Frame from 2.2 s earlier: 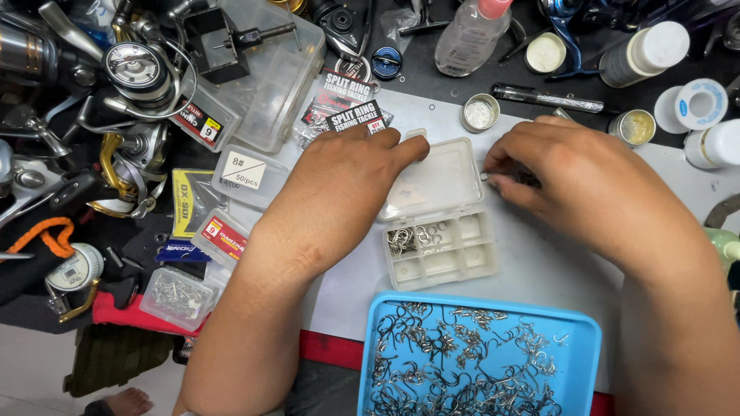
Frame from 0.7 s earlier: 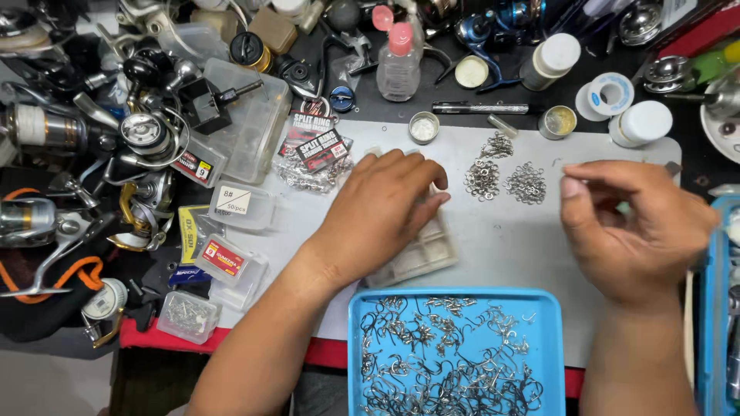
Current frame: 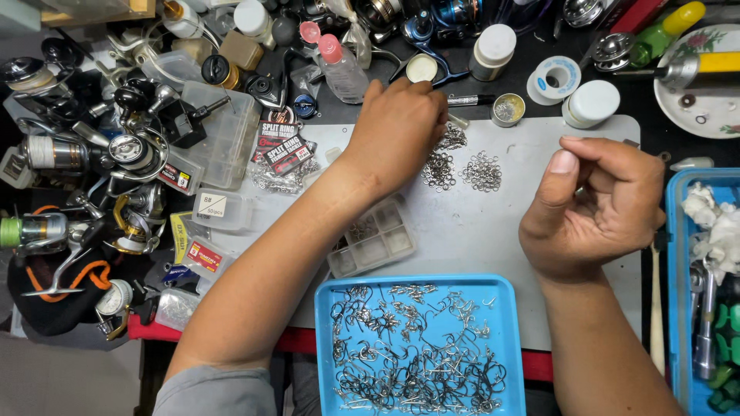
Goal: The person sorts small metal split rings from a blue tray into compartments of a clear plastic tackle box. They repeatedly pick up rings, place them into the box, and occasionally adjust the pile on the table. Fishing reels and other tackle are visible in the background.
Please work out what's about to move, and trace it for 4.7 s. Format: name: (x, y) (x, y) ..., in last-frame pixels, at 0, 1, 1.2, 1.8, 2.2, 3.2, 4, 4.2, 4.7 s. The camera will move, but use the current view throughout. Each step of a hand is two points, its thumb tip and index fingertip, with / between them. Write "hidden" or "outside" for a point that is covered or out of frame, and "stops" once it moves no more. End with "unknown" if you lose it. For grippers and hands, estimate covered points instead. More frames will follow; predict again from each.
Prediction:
left hand: (441, 125)/(435, 126) (455, 119)/(448, 122) (447, 130)/(451, 129) (323, 246)/(330, 239) (337, 265)/(342, 257) (441, 131)/(447, 136) (348, 236)/(341, 240) (326, 268)/(317, 273) (361, 195)/(365, 188)
right hand: (573, 156)/(581, 146) (542, 152)/(549, 145) (545, 151)/(550, 144) (547, 166)/(548, 154) unknown

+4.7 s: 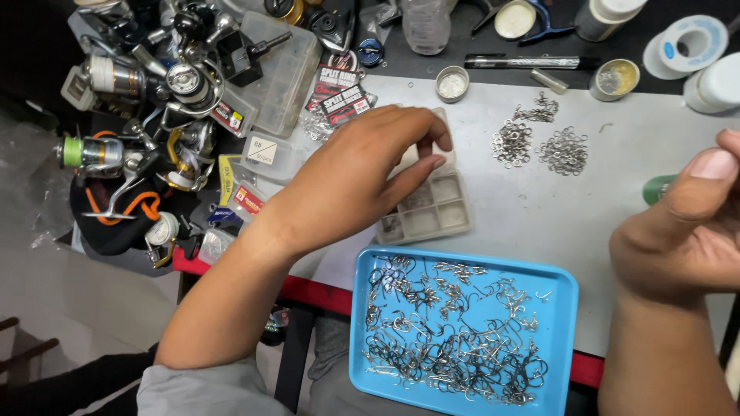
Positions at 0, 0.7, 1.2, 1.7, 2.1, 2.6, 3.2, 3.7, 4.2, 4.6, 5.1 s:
small metal swivel with ring: hidden hidden hidden (508, 133) (449, 184) (453, 203) (452, 221) (447, 221) (436, 236) (439, 227) (437, 227)
left hand: (435, 159)/(441, 152) (513, 102)/(524, 109) (508, 103)/(528, 108) (509, 135)/(502, 132) (448, 186)/(441, 178) (444, 195)/(442, 189) (410, 205)/(398, 199) (382, 236)/(383, 234) (426, 238)/(424, 237) (427, 231)/(425, 230) (423, 227)/(421, 231)
right hand: (725, 158)/(716, 142) (731, 158)/(735, 148) (706, 150)/(712, 141) (519, 156)/(519, 135) (459, 209)/(460, 197) (459, 216)/(463, 204) (454, 234)/(453, 225) (454, 230)/(453, 221) (450, 248)/(447, 234) (450, 238)/(449, 225) (453, 233)/(449, 223)

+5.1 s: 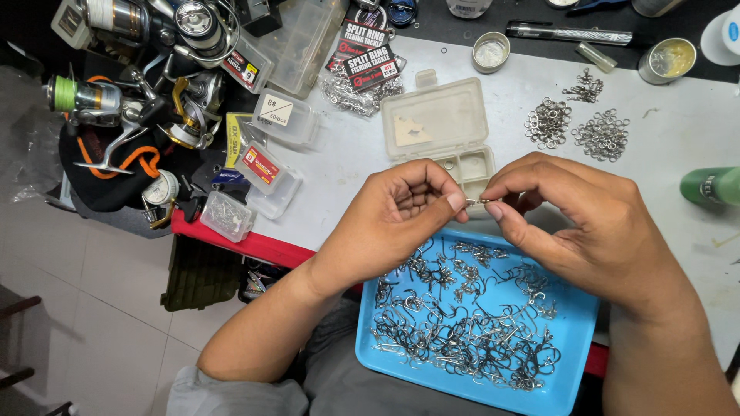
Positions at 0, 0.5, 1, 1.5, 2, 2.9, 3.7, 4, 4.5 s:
small metal swivel with ring: (475, 201) (412, 200) hidden hidden hidden hidden hidden hidden hidden
left hand: (461, 200)/(457, 204) (409, 208)/(403, 205) (562, 102)/(565, 86) (559, 79)/(561, 74) (568, 80)/(582, 74) (404, 191)/(407, 189) (459, 94)/(459, 93) (456, 82)/(457, 79) (456, 80)/(459, 77)
right hand: (493, 208)/(490, 197) outside (638, 101)/(641, 81) (638, 105)/(630, 90) (616, 101)/(617, 84) (588, 101)/(590, 91) (608, 98)/(604, 87) (615, 93)/(608, 79) (622, 88)/(608, 86)

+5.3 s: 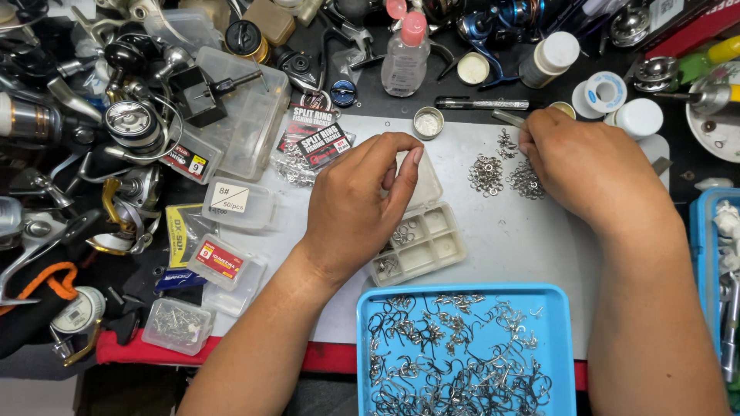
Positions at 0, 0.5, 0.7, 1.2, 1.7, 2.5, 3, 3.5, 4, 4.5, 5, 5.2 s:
left hand: (413, 157)/(415, 156) (406, 151)/(408, 153) (410, 152)/(411, 154) (394, 149)/(393, 147) (378, 141)/(377, 146) (400, 146)/(399, 150) (399, 144)/(396, 149) (398, 144)/(397, 146) (397, 142)/(396, 147) (380, 136)/(380, 140) (374, 136)/(371, 141) (380, 137)/(377, 142)
right hand: (526, 145)/(543, 147) (538, 148)/(542, 144) (536, 151)/(544, 153) (501, 207)/(498, 195) (408, 279)/(421, 271) (539, 160)/(531, 158) (533, 164)/(541, 168) (538, 161)/(529, 159) (522, 162)/(516, 162) (495, 193)/(496, 187) (393, 282)/(395, 278) (408, 277)/(402, 266)

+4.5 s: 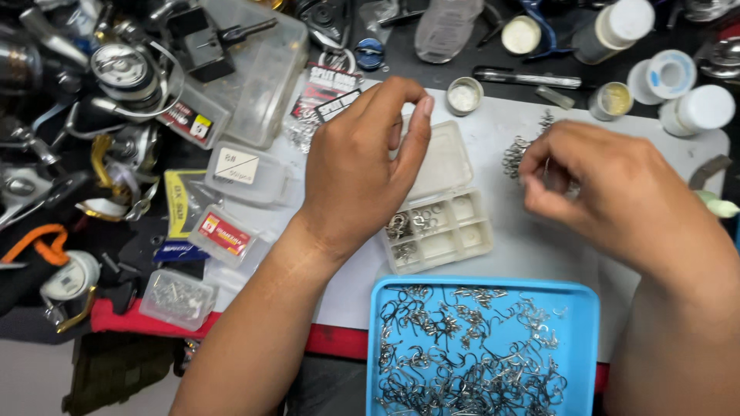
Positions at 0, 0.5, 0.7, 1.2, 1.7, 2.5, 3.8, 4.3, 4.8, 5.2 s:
left hand: (421, 108)/(420, 113) (416, 107)/(410, 113) (424, 109)/(417, 114) (449, 126)/(444, 131) (437, 119)/(435, 124) (424, 113)/(418, 115) (437, 118)/(430, 121) (437, 119)/(430, 121) (437, 117)/(429, 125) (427, 114)/(414, 120)
right hand: (536, 183)/(538, 176) (418, 275)/(418, 270) (436, 271)/(429, 258) (585, 124)/(581, 124) (574, 137)/(581, 129) (430, 278)/(440, 269) (570, 147)/(568, 151) (574, 150)/(579, 149) (568, 162)/(568, 156) (444, 270)/(460, 257)

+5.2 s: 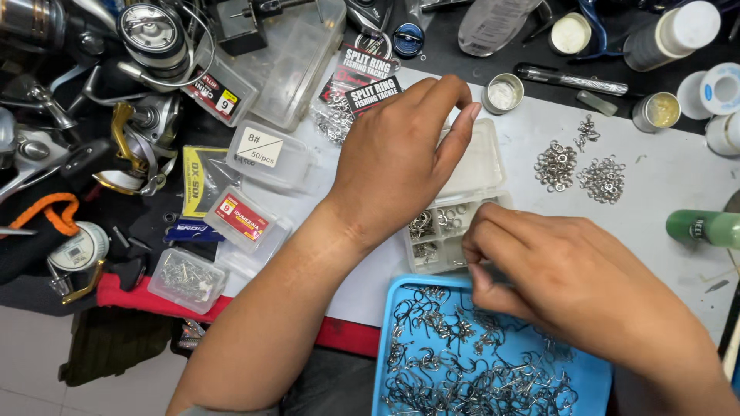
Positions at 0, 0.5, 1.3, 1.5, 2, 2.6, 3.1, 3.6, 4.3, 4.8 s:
left hand: (475, 110)/(458, 115) (482, 113)/(469, 116) (482, 115)/(470, 119) (482, 115)/(470, 119) (505, 135)/(495, 173) (512, 135)/(513, 130) (564, 173)/(561, 168) (568, 137)/(570, 137) (587, 147)/(579, 147) (449, 267)/(441, 260)
right hand: (470, 274)/(489, 262) (542, 213)/(546, 188) (613, 151)/(602, 150) (612, 156)/(606, 155) (514, 240)/(522, 234) (667, 135)/(658, 130) outside/(732, 116) outside outside (715, 132)/(692, 128)

